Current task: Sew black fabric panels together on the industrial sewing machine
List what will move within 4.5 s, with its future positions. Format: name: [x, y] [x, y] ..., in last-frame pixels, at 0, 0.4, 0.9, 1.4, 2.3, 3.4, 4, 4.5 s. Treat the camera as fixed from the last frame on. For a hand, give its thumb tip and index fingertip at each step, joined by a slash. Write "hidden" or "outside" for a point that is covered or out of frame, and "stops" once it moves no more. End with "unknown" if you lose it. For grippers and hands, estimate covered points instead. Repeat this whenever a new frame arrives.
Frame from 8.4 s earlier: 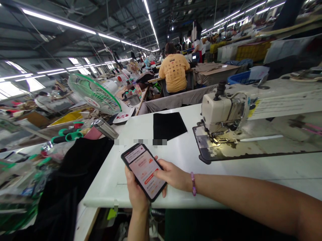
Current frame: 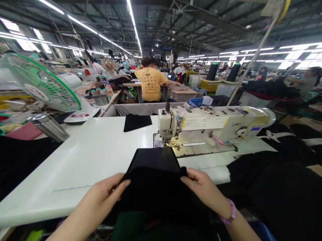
black fabric panel: [154, 177] [152, 168] [149, 179] [153, 180] [156, 176] [156, 177] [144, 184] [147, 173]
left hand: [130, 182]/[125, 191] [137, 156]/[136, 155] [133, 160]/[135, 156] [132, 160]/[136, 157] [133, 155]/[130, 155] [130, 157]/[120, 156] [160, 148]/[160, 147] [162, 143]/[162, 141]
right hand: [181, 177]/[179, 181] [171, 156]/[173, 157] [172, 153]/[172, 154] [181, 158]/[181, 156] [188, 158]/[190, 155] [186, 152]/[190, 150] [174, 194]/[169, 193] [176, 186]/[170, 185]

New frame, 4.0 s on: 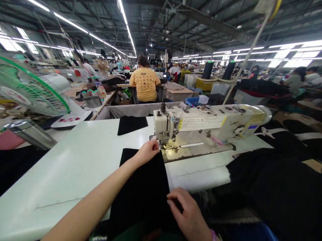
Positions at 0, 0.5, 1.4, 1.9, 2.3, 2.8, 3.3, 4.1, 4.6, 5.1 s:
black fabric panel: [140, 194] [142, 181] [144, 156] [141, 141] [138, 138] stops
black fabric panel: hidden hidden hidden [265, 177] [238, 182] [182, 193] [164, 165] [157, 148] [197, 100] [157, 197]
left hand: [157, 152]/[157, 150] [159, 146]/[159, 144] [163, 178]/[169, 179] [161, 156]/[162, 159] [165, 158]/[169, 158] [187, 183]/[189, 164] [156, 149]/[159, 146] [158, 129]/[150, 143] unknown
right hand: [173, 202]/[168, 201] [175, 192]/[169, 192] [170, 176]/[163, 176] [264, 187]/[268, 193] unknown

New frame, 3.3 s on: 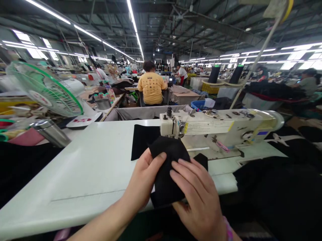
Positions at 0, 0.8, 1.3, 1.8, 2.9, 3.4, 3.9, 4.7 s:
black fabric panel: [170, 167] [164, 150] [204, 107] [162, 198] [163, 183] [163, 182] [160, 183] [146, 181]
left hand: [163, 151]/[165, 149] [167, 133]/[159, 146] unknown
right hand: [174, 194]/[171, 179] [194, 144]/[196, 130] [248, 112]/[261, 109] [204, 204]/[201, 208] [189, 161]/[188, 158] [193, 161]/[194, 158] [192, 163]/[194, 159] [183, 178]/[186, 173]

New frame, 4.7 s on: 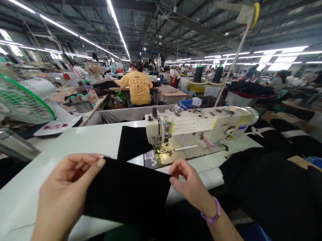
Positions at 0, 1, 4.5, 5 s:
black fabric panel: [130, 191] [137, 185] [132, 140] [132, 140]
black fabric panel: hidden hidden [165, 197] [157, 197]
left hand: [106, 161]/[94, 161] [153, 151]/[153, 147] [157, 153]/[158, 155] unknown
right hand: [171, 180]/[173, 175] [169, 198]/[162, 201] [201, 187]/[189, 161] unknown

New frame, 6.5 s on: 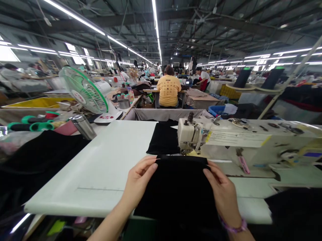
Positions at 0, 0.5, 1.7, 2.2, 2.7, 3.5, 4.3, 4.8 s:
black fabric panel: [179, 194] [180, 195] [176, 196] [161, 193] [164, 199] [167, 173] [164, 142] [165, 144]
black fabric panel: hidden hidden hidden hidden hidden hidden outside [287, 220]
left hand: [157, 164]/[161, 164] [155, 167]/[156, 165] [155, 169]/[142, 168] [168, 147]/[161, 146] [178, 158]/[178, 158] [186, 208]/[192, 215] [180, 161]/[184, 165] [186, 170]/[192, 166]
right hand: [204, 170]/[203, 166] [215, 176]/[214, 171] [212, 170]/[212, 170] outside/[199, 233] [200, 220]/[192, 221] [201, 214]/[188, 204] outside unknown

